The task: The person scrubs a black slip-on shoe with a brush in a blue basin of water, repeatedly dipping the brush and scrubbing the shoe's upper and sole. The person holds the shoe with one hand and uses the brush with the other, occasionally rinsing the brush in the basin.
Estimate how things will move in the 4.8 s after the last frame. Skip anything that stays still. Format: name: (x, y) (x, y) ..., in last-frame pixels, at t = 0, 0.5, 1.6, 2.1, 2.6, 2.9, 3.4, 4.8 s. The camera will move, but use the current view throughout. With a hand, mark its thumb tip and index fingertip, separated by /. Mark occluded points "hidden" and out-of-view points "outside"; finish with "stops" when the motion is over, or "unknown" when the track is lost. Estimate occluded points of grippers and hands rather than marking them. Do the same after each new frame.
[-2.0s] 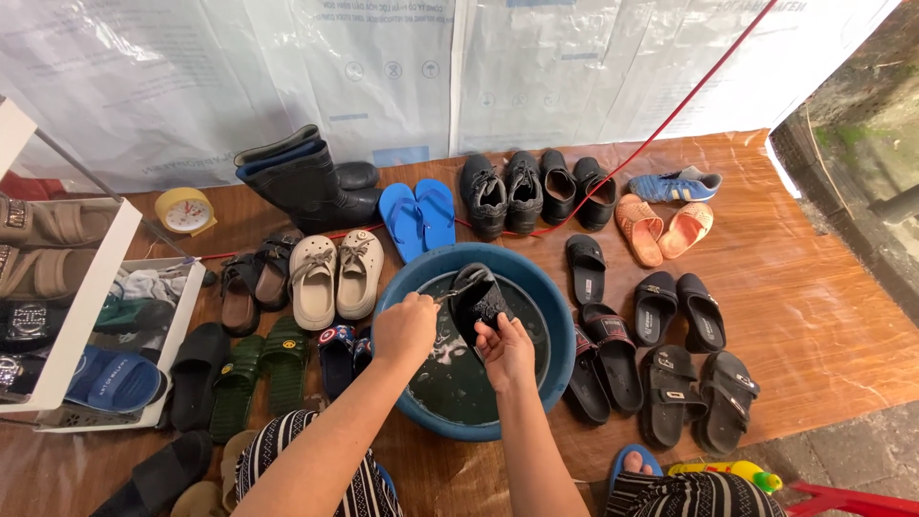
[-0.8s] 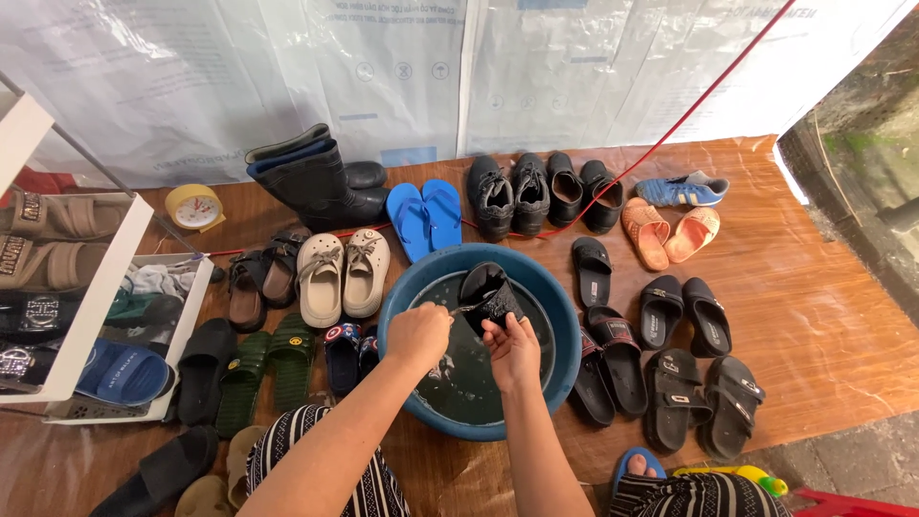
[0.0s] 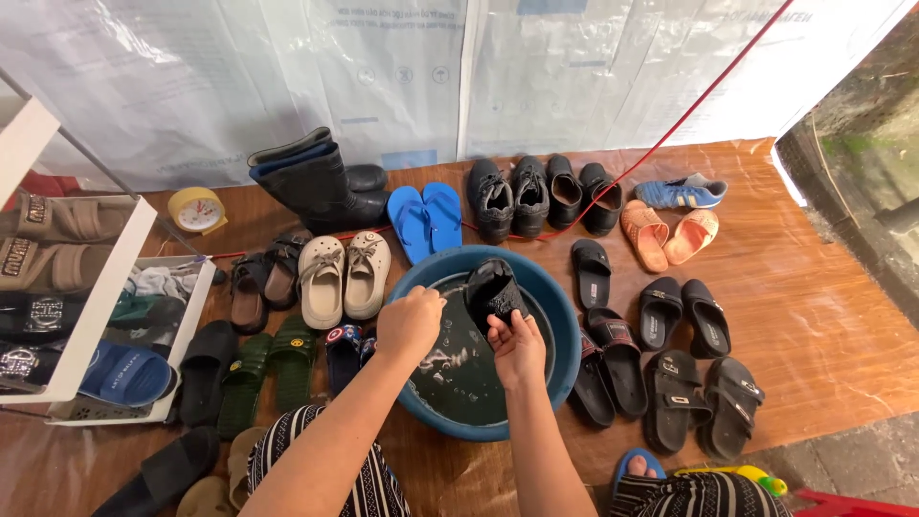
thin dark scrubbing brush: (455, 290) (454, 294) (453, 315) (453, 313) (451, 301) (455, 313) (453, 313) (456, 320)
left hand: (442, 302)/(429, 312) (439, 309)/(428, 317) (434, 318)/(426, 331) (433, 320)/(427, 334) (432, 315)/(427, 325) (437, 323)/(429, 335) (434, 321)/(426, 334) (433, 331)/(433, 342)
right hand: (515, 312)/(514, 318) (515, 315)/(514, 321) (515, 316)/(514, 322) (511, 314)/(511, 320) (501, 314)/(500, 321) (504, 314)/(502, 320) (514, 315)/(513, 322) (530, 319)/(532, 327)

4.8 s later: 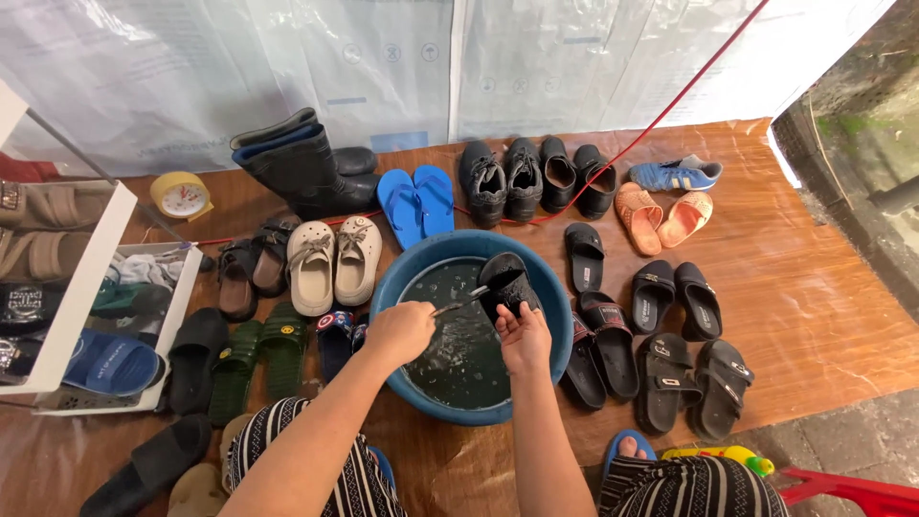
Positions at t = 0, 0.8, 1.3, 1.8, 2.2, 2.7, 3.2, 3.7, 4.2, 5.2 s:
black slide sandal: (507, 287) (501, 287) (492, 288) (486, 290) (484, 293) (482, 291) (477, 287) (468, 283) (449, 291) (440, 285)
thin dark scrubbing brush: (451, 306) (444, 302) (447, 300) (448, 299) (452, 308) (454, 294) (465, 303) (466, 324) (490, 322) (461, 314)
left hand: (427, 317)/(428, 328) (422, 307)/(418, 325) (428, 306)/(422, 321) (430, 309)/(425, 321) (433, 310)/(430, 325) (430, 303)/(430, 316) (445, 322)/(445, 325) (460, 307)/(451, 287) (437, 286)/(434, 281) (431, 282)/(429, 283)
right hand: (525, 304)/(527, 312) (520, 302)/(520, 313) (512, 304)/(511, 312) (506, 305)/(505, 313) (506, 305)/(504, 310) (506, 304)/(504, 308) (493, 301)/(496, 308) (474, 304)/(486, 303) (485, 311)/(483, 295) (468, 319)/(460, 303)

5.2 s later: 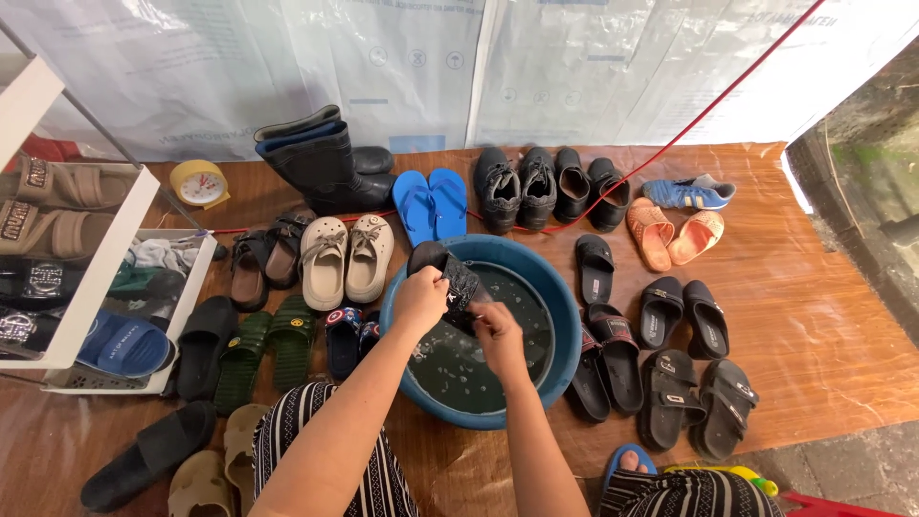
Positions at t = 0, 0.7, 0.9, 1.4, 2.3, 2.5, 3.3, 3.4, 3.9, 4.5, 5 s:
black slide sandal: (454, 286) (442, 275) (439, 272) (444, 271) (433, 264) (432, 261) (416, 267) (415, 267) (450, 291) (451, 292) (438, 278)
left hand: (445, 283)/(442, 283) (433, 268)/(430, 271) (431, 267)/(429, 270) (431, 268)/(430, 270) (424, 265)/(423, 267) (424, 264)/(422, 265) (407, 263)/(404, 261) (405, 261)/(405, 261) (445, 285)/(441, 284) (446, 284)/(444, 285) (432, 267)/(430, 271)
right hand: (479, 321)/(472, 305) (490, 327)/(482, 305) (482, 327)/(476, 308) (486, 325)/(483, 303) (482, 334)/(481, 315) (471, 337)/(470, 322) (496, 349)/(494, 331) (494, 341)/(491, 323) (474, 322)/(471, 306) (471, 323)/(462, 309) (473, 333)/(466, 316)

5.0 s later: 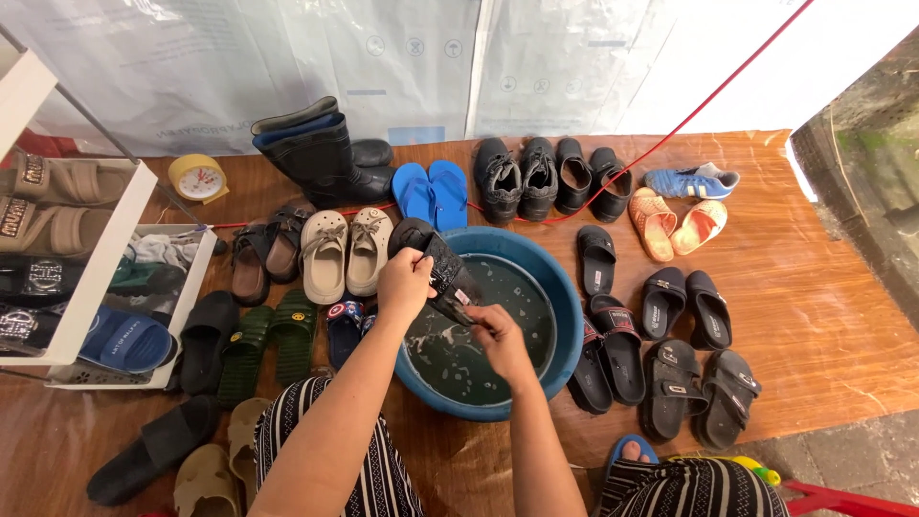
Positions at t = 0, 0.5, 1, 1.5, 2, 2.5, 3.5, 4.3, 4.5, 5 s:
black slide sandal: (438, 271) (434, 265) (428, 260) (423, 253) (418, 250) (415, 249) (430, 262) (423, 256) stops
thin dark scrubbing brush: (465, 310) (483, 303) (451, 315) (448, 315) (451, 321) (463, 314) (461, 315) (480, 330) (491, 356) (440, 314)
left hand: (432, 261)/(430, 264) (423, 255)/(422, 259) (417, 252)/(417, 257) (411, 248)/(413, 254) (409, 248)/(409, 251) (408, 247)/(409, 251) (420, 256)/(421, 260) (413, 251)/(414, 256) stops
right hand: (474, 326)/(466, 309) (481, 324)/(479, 308) (464, 333)/(461, 315) (456, 335)/(454, 317) (453, 341)/(452, 324) (459, 342)/(459, 326) (457, 335)/(460, 319) (474, 349)/(478, 338) (485, 361)/(485, 360) (446, 337)/(445, 318)

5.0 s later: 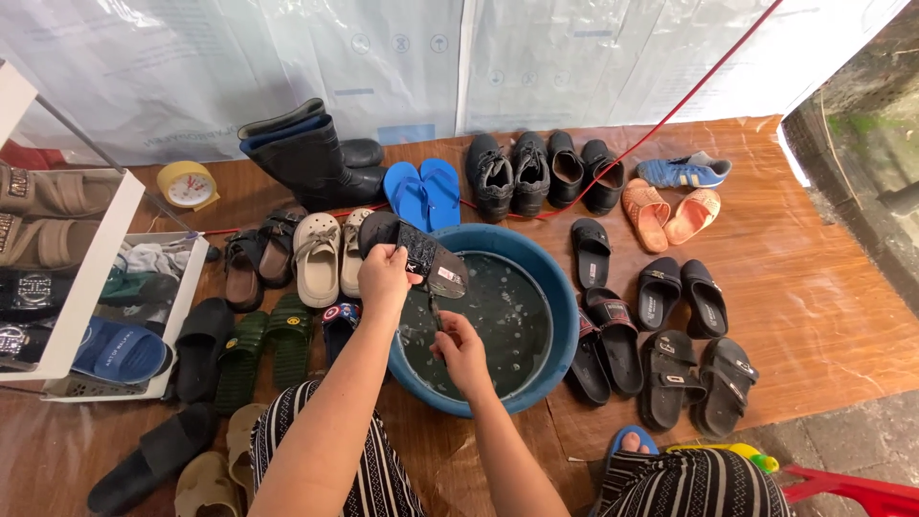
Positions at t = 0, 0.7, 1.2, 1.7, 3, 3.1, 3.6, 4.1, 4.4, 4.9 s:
thin dark scrubbing brush: (435, 312) (467, 309) (449, 312) (433, 308) (435, 311) (448, 313) (456, 314) stops
right hand: (442, 334)/(440, 316) (463, 332)/(462, 318) (449, 330)/(448, 314) (448, 338)/(443, 323) (441, 333)/(438, 317) (448, 334)/(446, 319) (455, 333)/(453, 320) (459, 330)/(459, 316) (458, 331)/(457, 318) (458, 333)/(454, 323)

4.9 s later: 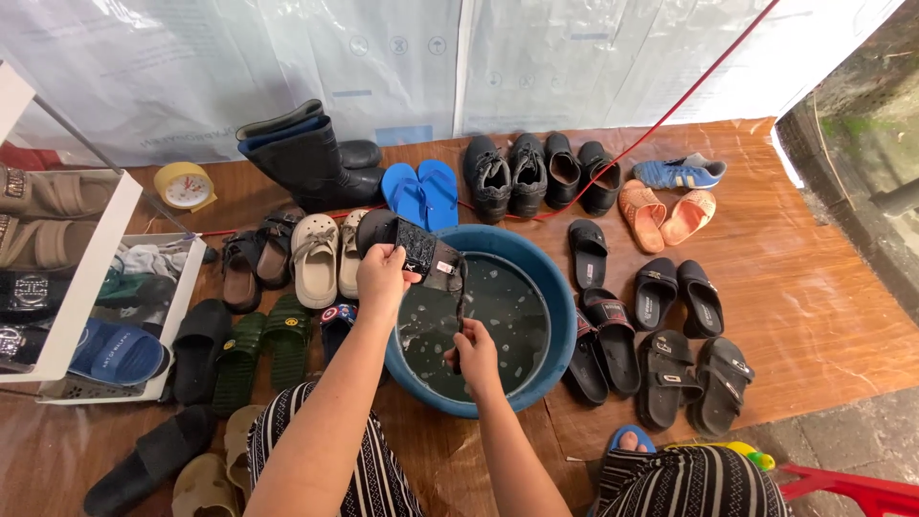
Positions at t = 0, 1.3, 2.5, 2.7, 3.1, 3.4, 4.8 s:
black slide sandal: (414, 251) (418, 289) (430, 267) (424, 265) (425, 264) (427, 266) (416, 262)
thin dark scrubbing brush: (461, 312) (518, 321) (456, 294) (482, 305) (487, 308) (496, 344) (473, 307)
left hand: (401, 251)/(402, 254) (415, 275)/(400, 268) (437, 272)/(427, 260) (432, 270)/(420, 258) (428, 267)/(416, 256) (431, 271)/(419, 258) (417, 263)/(404, 252)
right hand: (457, 335)/(453, 325) (532, 343)/(528, 336) (465, 319)/(459, 313) (483, 325)/(477, 322) (492, 332)/(488, 326) (489, 357)/(492, 347) (474, 333)/(471, 318)

